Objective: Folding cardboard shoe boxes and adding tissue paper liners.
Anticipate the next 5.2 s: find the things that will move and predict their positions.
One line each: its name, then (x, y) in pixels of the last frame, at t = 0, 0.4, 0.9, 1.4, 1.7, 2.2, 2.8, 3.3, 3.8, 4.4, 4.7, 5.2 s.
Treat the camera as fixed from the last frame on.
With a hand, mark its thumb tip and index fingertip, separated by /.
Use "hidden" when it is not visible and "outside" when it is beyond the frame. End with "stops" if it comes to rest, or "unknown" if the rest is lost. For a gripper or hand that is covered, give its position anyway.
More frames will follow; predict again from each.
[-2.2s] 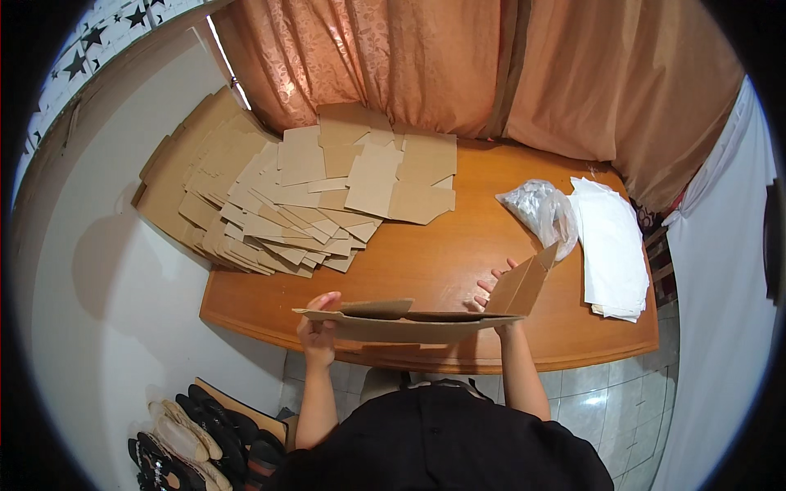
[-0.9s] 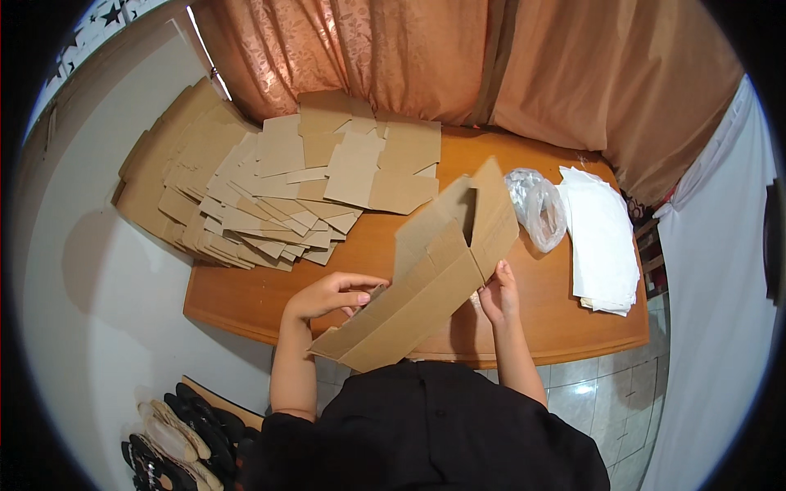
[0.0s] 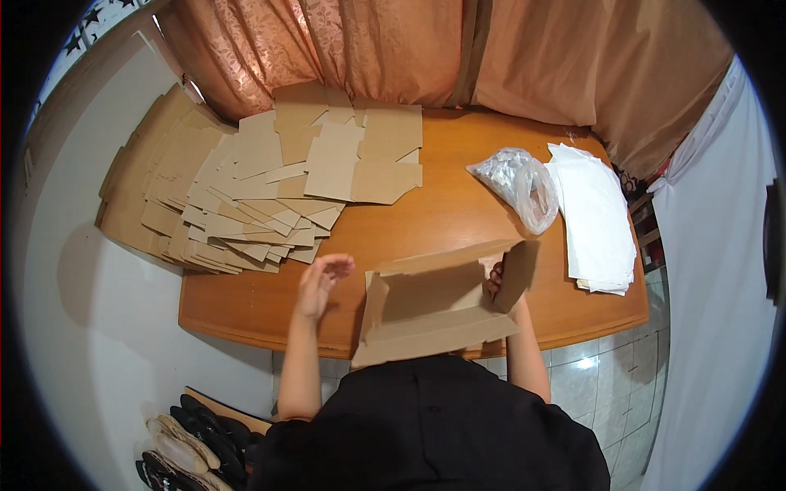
brown cardboard shoe box: (440, 304) (444, 306) (428, 289) (414, 286) (414, 280) (426, 280) (418, 281) (416, 284) (416, 286) (417, 286) (417, 265) (418, 280)
left hand: (328, 265)/(346, 262) (363, 293)/(377, 298) (334, 272)/(343, 266) (354, 308)/(355, 291) (361, 310)/(337, 288) (373, 292)/(377, 273) (395, 296)/(395, 283) (370, 290)/(367, 271) (376, 287)/(355, 256) (356, 269)/(345, 260) (329, 245)/(350, 248) (358, 301)/(345, 280)
right hand: (507, 259)/(503, 265) (484, 285)/(492, 275) (509, 261)/(498, 249) (477, 280)/(493, 238) (504, 272)/(504, 240) (507, 273)/(503, 236) (493, 268)/(475, 242) (463, 279)/(479, 243) (465, 276)/(475, 263) (482, 259)/(485, 252) (510, 236)/(489, 246) (499, 285)/(494, 283)

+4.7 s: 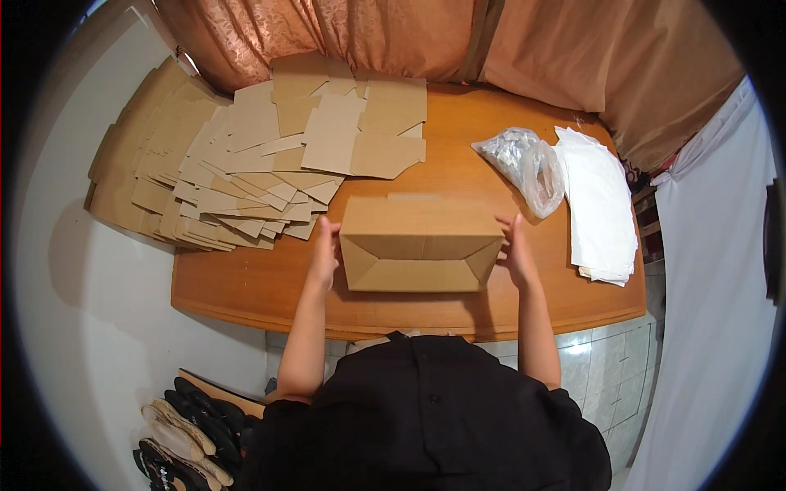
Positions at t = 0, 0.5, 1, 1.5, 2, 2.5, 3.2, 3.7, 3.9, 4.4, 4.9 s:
brown cardboard shoe box: (420, 245) (420, 261) (413, 257) (417, 250) (419, 247) (440, 221) stops
white tissue paper sheet: (598, 204) (598, 204) (598, 204) (598, 204) (598, 204) (598, 204) (594, 253) (542, 317) (491, 313) (429, 304) (428, 230)
left hand: (325, 221)/(347, 224) (355, 280)/(341, 257) (357, 285)/(349, 272) (386, 300)/(385, 288) (429, 301)/(416, 266) (438, 263)/(427, 246) (537, 278)/(541, 255) (480, 311)/(486, 305) (426, 302)/(426, 291) (375, 265)/(367, 270) (384, 198)/(375, 199)
right hand: (515, 218)/(492, 226) (500, 267)/(495, 265) (483, 285)/(486, 268) (453, 296)/(445, 285) (421, 307)/(420, 270) (474, 255)/(471, 236) (564, 299)/(560, 294) (588, 326)/(616, 298) (546, 340)/(560, 307) (491, 285)/(493, 307) (474, 202)/(480, 206)

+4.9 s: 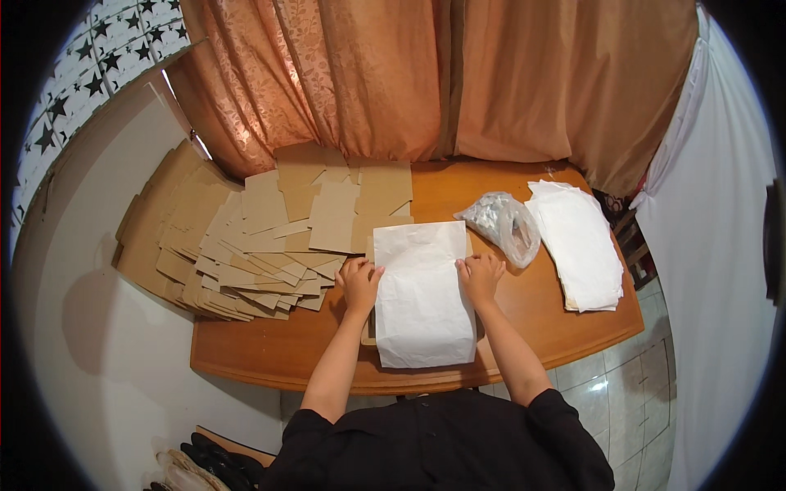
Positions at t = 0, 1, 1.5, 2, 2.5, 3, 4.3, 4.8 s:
white tissue paper sheet: (422, 295) (427, 324) (423, 320) (432, 314) (438, 310) (434, 315) (424, 320) (420, 320)
left hand: (382, 271)/(374, 272) (434, 338)/(451, 329) (401, 336)/(408, 325) (420, 309)/(414, 323) (421, 298)/(422, 273) (428, 325)/(427, 318) (414, 337)/(414, 335) (413, 314)/(409, 310)
right hand: (459, 265)/(465, 268) (495, 293)/(497, 288) (497, 294)/(495, 293) (516, 246)/(518, 241) (506, 242)/(507, 238) (510, 264)/(509, 263) (452, 316)/(452, 314) (444, 298)/(446, 296)

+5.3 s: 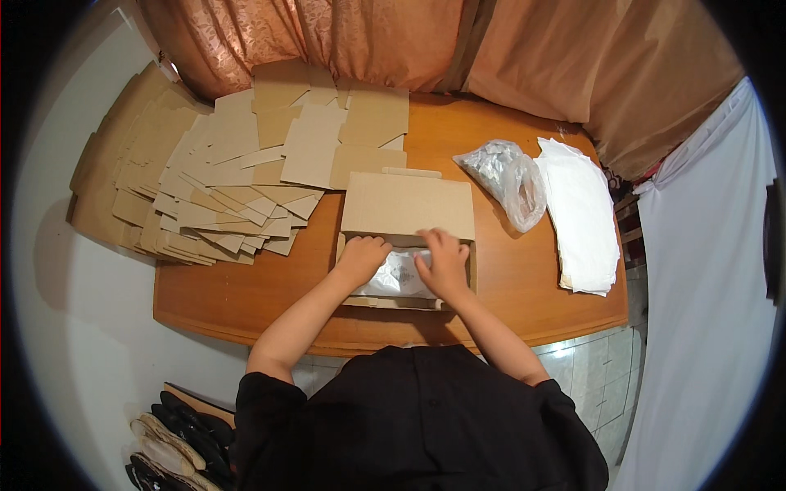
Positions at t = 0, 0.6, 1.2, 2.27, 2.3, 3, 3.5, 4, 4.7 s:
brown cardboard shoe box: (407, 241) (408, 241) (395, 268) (398, 263) (399, 263) (388, 279) (340, 404) outside hidden
left hand: (385, 260)/(383, 253) (395, 288)/(390, 270) (364, 314)/(358, 306) (361, 296)/(353, 280) (361, 295)/(352, 280) (357, 305)/(347, 283) (334, 454)/(305, 429) outside unknown
right hand: (418, 260)/(419, 233) (473, 200)/(488, 189) (447, 292)/(464, 271) (446, 304)/(448, 288) (450, 295)/(453, 278) (428, 327)/(431, 286) (430, 435)/(414, 376) outside unknown

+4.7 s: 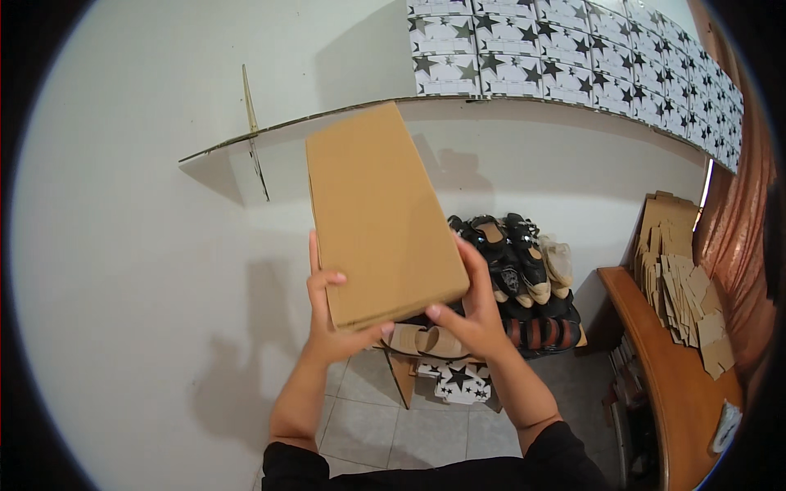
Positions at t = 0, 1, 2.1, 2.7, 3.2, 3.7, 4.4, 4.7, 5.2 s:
brown cardboard shoe box: (381, 218) (384, 81) (389, 78) hidden hidden hidden hidden hidden hidden
brown cardboard shoe box: (715, 340) (715, 340) (715, 340) (715, 340) (715, 340) (716, 341) (743, 323) (737, 319) (730, 337)
left hand: (393, 323)/(341, 274) (359, 67)/(352, 63) (466, 327)/(472, 326) (625, 376)/(629, 374) (663, 378)/(669, 376) (689, 371)/(700, 370) (722, 318)/(724, 317) (708, 286)/(709, 289) (700, 302)/(704, 314)
right hand: (425, 309)/(453, 237) (395, 95)/(410, 77) (575, 348)/(581, 341) (679, 401)/(683, 397) (683, 394)/(690, 391) (694, 389)/(700, 386) (705, 411)/(709, 411) unknown

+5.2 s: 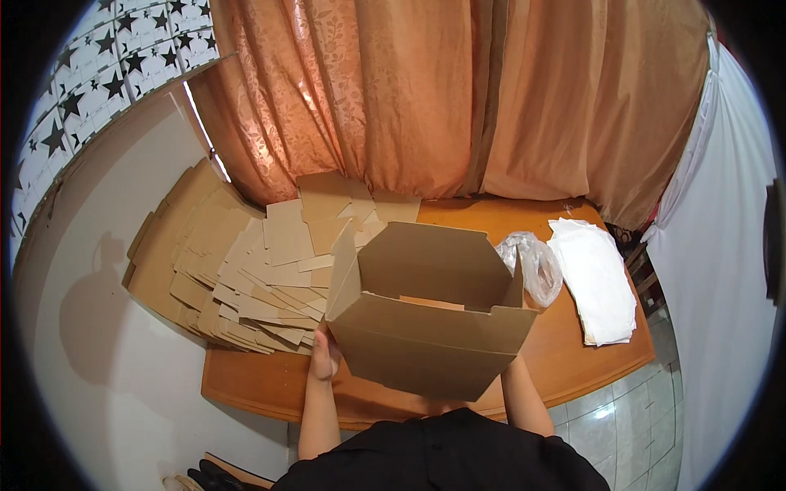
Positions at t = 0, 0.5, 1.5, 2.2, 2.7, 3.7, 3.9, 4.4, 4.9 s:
brown cardboard shoe box: (426, 309) (419, 364) (428, 364) (430, 354) (428, 353) (416, 352) stops
left hand: (311, 330)/(336, 310) (328, 335)/(354, 340) (347, 333)/(360, 327) (400, 372)/(386, 348) (370, 361)/(375, 350) (396, 368)/(393, 356) (409, 366)/(399, 360) (423, 366)/(410, 360) (361, 344)/(336, 324)
right hand: (514, 300)/(495, 293) (497, 316)/(484, 324) (508, 328)/(501, 323) (499, 344)/(501, 318) (486, 344)/(489, 322) (465, 352)/(471, 327) (456, 357)/(469, 325) (453, 359)/(460, 343) (435, 368)/(441, 362)

